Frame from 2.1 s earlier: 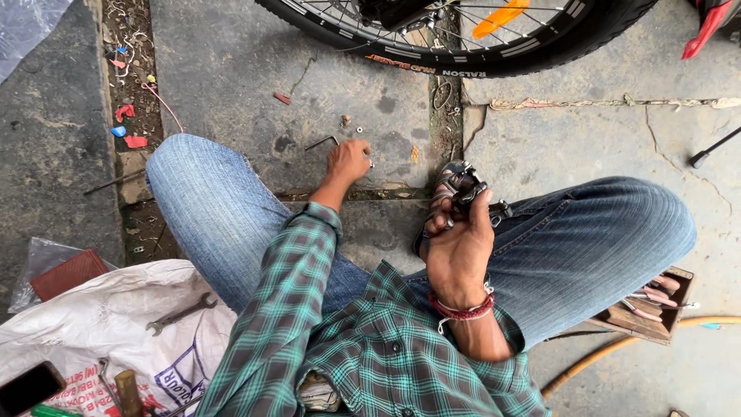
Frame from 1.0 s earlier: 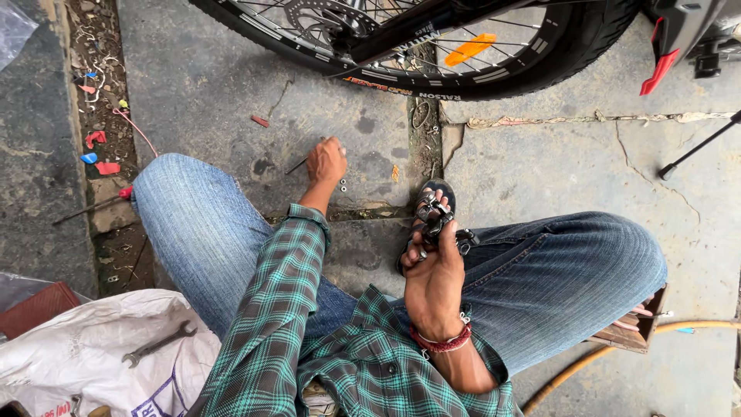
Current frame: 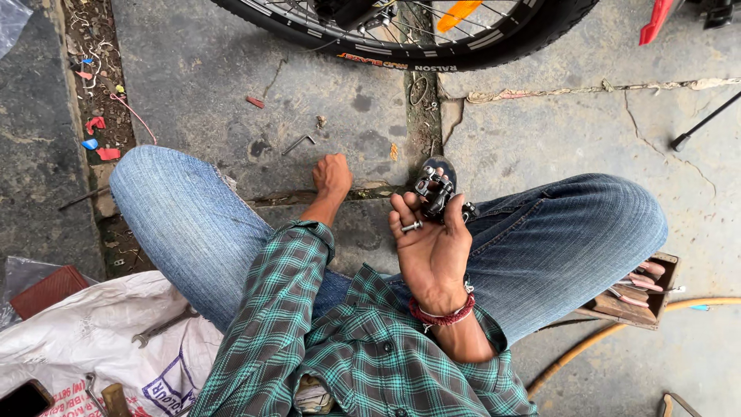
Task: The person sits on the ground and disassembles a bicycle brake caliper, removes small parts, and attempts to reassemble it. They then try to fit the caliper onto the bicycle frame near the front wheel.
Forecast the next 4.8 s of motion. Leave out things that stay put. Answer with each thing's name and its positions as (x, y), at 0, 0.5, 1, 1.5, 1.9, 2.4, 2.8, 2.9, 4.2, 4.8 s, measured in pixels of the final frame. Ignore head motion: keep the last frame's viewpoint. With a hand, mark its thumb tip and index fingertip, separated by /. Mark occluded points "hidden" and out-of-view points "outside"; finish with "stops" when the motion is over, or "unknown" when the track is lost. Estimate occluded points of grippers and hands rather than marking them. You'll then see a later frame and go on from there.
black brake caliper: (438, 197) (443, 199) (441, 196) (440, 200) (446, 205) (429, 209) (424, 206) (424, 205) (364, 149) (355, 131)
silver bolt: (412, 227) (416, 227) (416, 228) (414, 231) hidden hidden hidden hidden hidden (360, 171)
small silver washer: hidden hidden hidden (373, 120) (392, 178) (396, 207) (389, 205) (389, 204) hidden hidden
left hand: (344, 171)/(340, 168) (341, 172)/(337, 170) (345, 177)/(337, 173) (377, 128)/(372, 125) (390, 183)/(387, 180) (388, 211)/(388, 208) (381, 209)/(385, 203) (381, 208)/(384, 203) (338, 143)/(348, 125) (320, 123)/(337, 127)
right hand: (465, 197)/(424, 189) (470, 198)/(428, 192) (464, 198)/(427, 188) (468, 202)/(426, 190) (424, 211)/(431, 195) (398, 215)/(426, 187) (393, 211)/(408, 196) (393, 213)/(409, 198) (408, 129)/(353, 117) (419, 130)/(352, 115)

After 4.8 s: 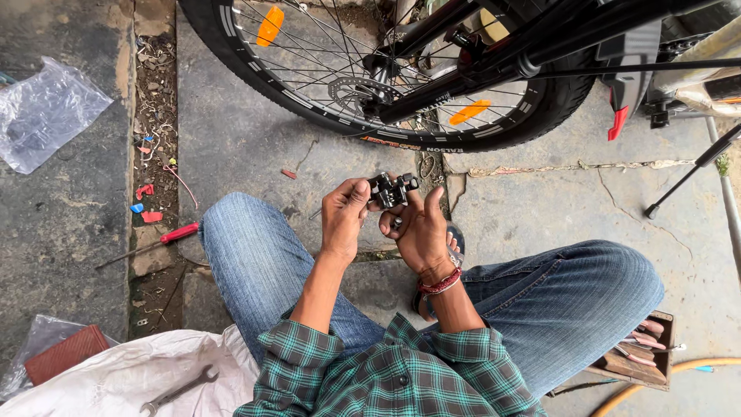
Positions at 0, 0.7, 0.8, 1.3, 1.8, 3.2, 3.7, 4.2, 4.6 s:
black brake caliper: (391, 190) (418, 194) (423, 192) (431, 157) (415, 124) (408, 123) stops
left hand: (364, 184)/(376, 188) (408, 221)/(398, 188) (405, 224)/(390, 180) (383, 207)/(375, 185) (368, 206)/(361, 189) (372, 205)/(366, 193) stops
right hand: (446, 187)/(388, 178) (410, 200)/(408, 179) (422, 211)/(421, 173) (420, 165)/(424, 157) (398, 136)/(408, 129) (389, 135)/(400, 117) (391, 133)/(416, 107) stops

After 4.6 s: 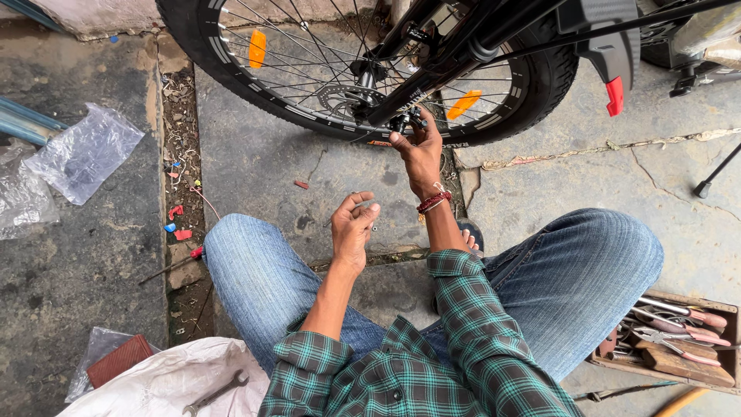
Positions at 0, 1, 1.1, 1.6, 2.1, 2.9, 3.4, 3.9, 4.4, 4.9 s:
black brake caliper: (406, 120) (402, 121) (401, 121) (402, 120) (402, 119) (402, 120) (402, 119) (405, 108) (397, 99) (418, 91)
left hand: (379, 207)/(374, 196) (382, 210)/(378, 201) (382, 209)/(379, 200) (377, 207)/(376, 202) (368, 203)/(369, 202) (368, 202)/(370, 202) (368, 202)/(370, 201) (377, 190)/(380, 187) (376, 128)/(370, 106) (408, 126)/(393, 88)
right hand: (389, 135)/(410, 106) (387, 135)/(407, 108) (385, 135)/(408, 109) (385, 136)/(400, 107) (385, 134)/(400, 107) (385, 134)/(398, 110) (385, 134)/(399, 110) (396, 126)/(403, 104) (391, 115)/(400, 91) (410, 106)/(420, 80)

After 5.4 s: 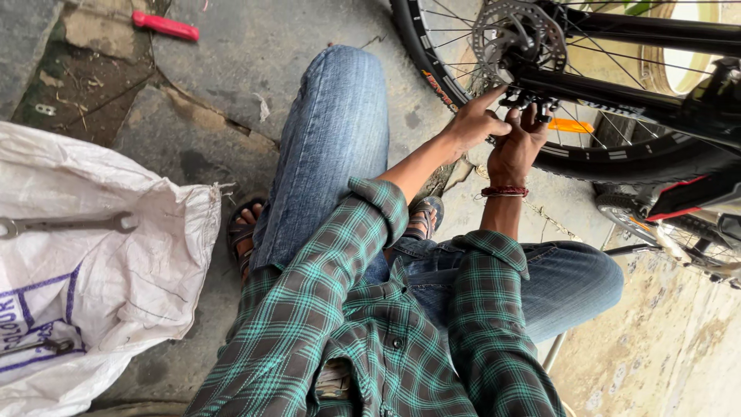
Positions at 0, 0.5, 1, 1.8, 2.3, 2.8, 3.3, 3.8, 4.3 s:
black brake caliper: (529, 102) (521, 103) (519, 104) (521, 106) (520, 107) (519, 108) (517, 109) (515, 107) (511, 109)
left hand: (503, 132)/(505, 84) (501, 131)/(504, 86) (498, 131)/(492, 87) (500, 130)/(494, 90) (500, 131)/(492, 90) (497, 131)/(491, 90) (497, 129)/(492, 93) (489, 111)/(494, 91) (444, 84)/(448, 105)
right hand: (513, 111)/(533, 98) (507, 111)/(525, 96) (504, 111)/(517, 102) (506, 112)/(518, 105) (505, 112)/(515, 106) (504, 113)/(513, 107) (503, 113)/(513, 108) (498, 113)/(508, 109) (493, 113)/(504, 109)

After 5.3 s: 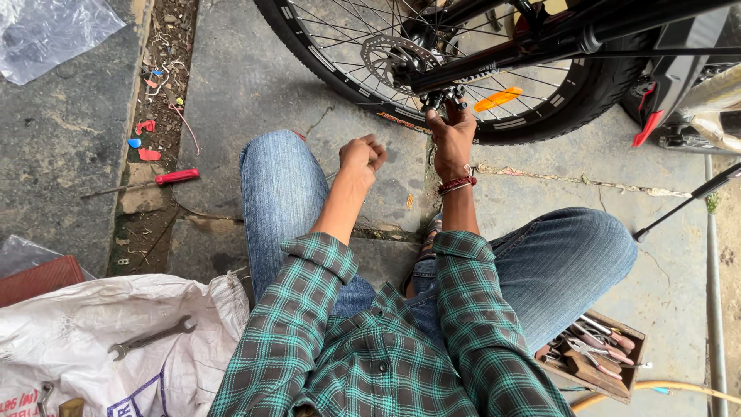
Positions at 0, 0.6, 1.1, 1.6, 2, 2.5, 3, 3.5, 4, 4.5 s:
black brake caliper: (445, 100) (447, 115) (451, 130) (469, 143) (509, 162) (516, 163) (519, 164) (510, 163) (510, 164) (462, 178)
silver bolt: hidden hidden hidden (441, 172) (468, 195) (470, 199) (472, 199) (468, 197) (468, 198) hidden
silver bolt: hidden (385, 135) (392, 136) (398, 136) (400, 143) (409, 154) (417, 156) (407, 149) (416, 140) (420, 138)
small silver washer: hidden (375, 150) (381, 152) (383, 161) (384, 168) (386, 170) (389, 171) (391, 173) (401, 170) (409, 170)
small silver washer: hidden hidden (385, 145) hidden hidden hidden hidden (397, 164) (407, 158) (413, 158)
left hand: (376, 153)/(374, 137) (375, 127)/(392, 118) (378, 129)/(396, 119) (395, 139)/(403, 125) (395, 142)/(403, 136) (414, 159)/(413, 149) (418, 167)/(424, 154) (383, 132)/(412, 134) (357, 124)/(419, 120) (361, 132)/(418, 117)
right hand: (429, 113)/(439, 100) (443, 124)/(448, 113) (464, 140)/(453, 129) (485, 157)/(466, 136) (527, 181)/(505, 176) (533, 186)/(509, 157) (537, 185)/(511, 162) (530, 183)/(502, 179) (530, 184)/(503, 160) (425, 176)/(449, 172)

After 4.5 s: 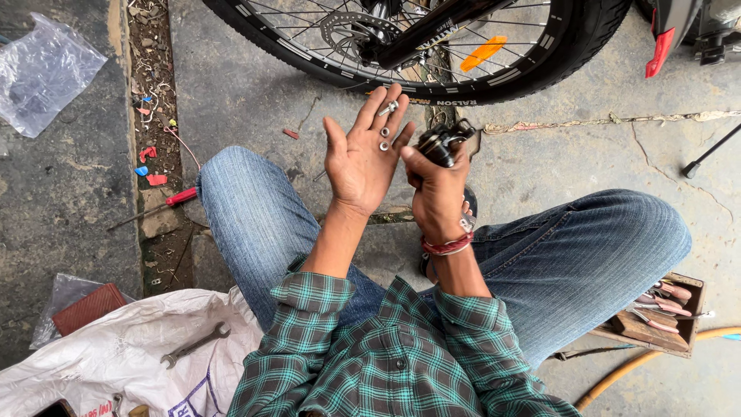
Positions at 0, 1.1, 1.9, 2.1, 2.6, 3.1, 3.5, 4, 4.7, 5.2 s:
black brake caliper: (445, 142) (430, 150) (438, 145) (428, 145) (458, 137) (491, 132) (494, 131) (497, 127) (493, 132) (489, 134)
silver bolt: hidden hidden hidden hidden (436, 169) (451, 169) (456, 174) (459, 166) (456, 169) (453, 168)
silver bolt: (388, 109) (387, 111) (405, 120) (398, 116) (386, 114) (385, 119) (384, 118) (374, 111) (377, 120) (380, 120)
small silver washer: (383, 146) (388, 164) (400, 172) (396, 170) (385, 165) (384, 164) (384, 165) (371, 159) (376, 163) (375, 164)
small silver washer: (384, 132) (387, 135) (400, 143) (392, 146) (374, 155) (373, 155) (373, 155) (362, 150) hidden hidden
left hand: (320, 118)/(383, 86) (323, 122)/(385, 90) (345, 129)/(402, 96) (335, 126)/(395, 94) (325, 121)/(383, 91) (338, 118)/(382, 99) (333, 118)/(382, 97) (365, 117)/(372, 88) (380, 127)/(376, 95) (388, 131)/(383, 110)
right hand: (403, 149)/(430, 139) (394, 153)/(420, 137) (406, 148)/(427, 135) (396, 160)/(413, 140) (475, 130)/(451, 123) (520, 142)/(492, 114) (523, 144)/(491, 118) (526, 132)/(487, 110) (519, 135)/(489, 118) (515, 136)/(489, 121)

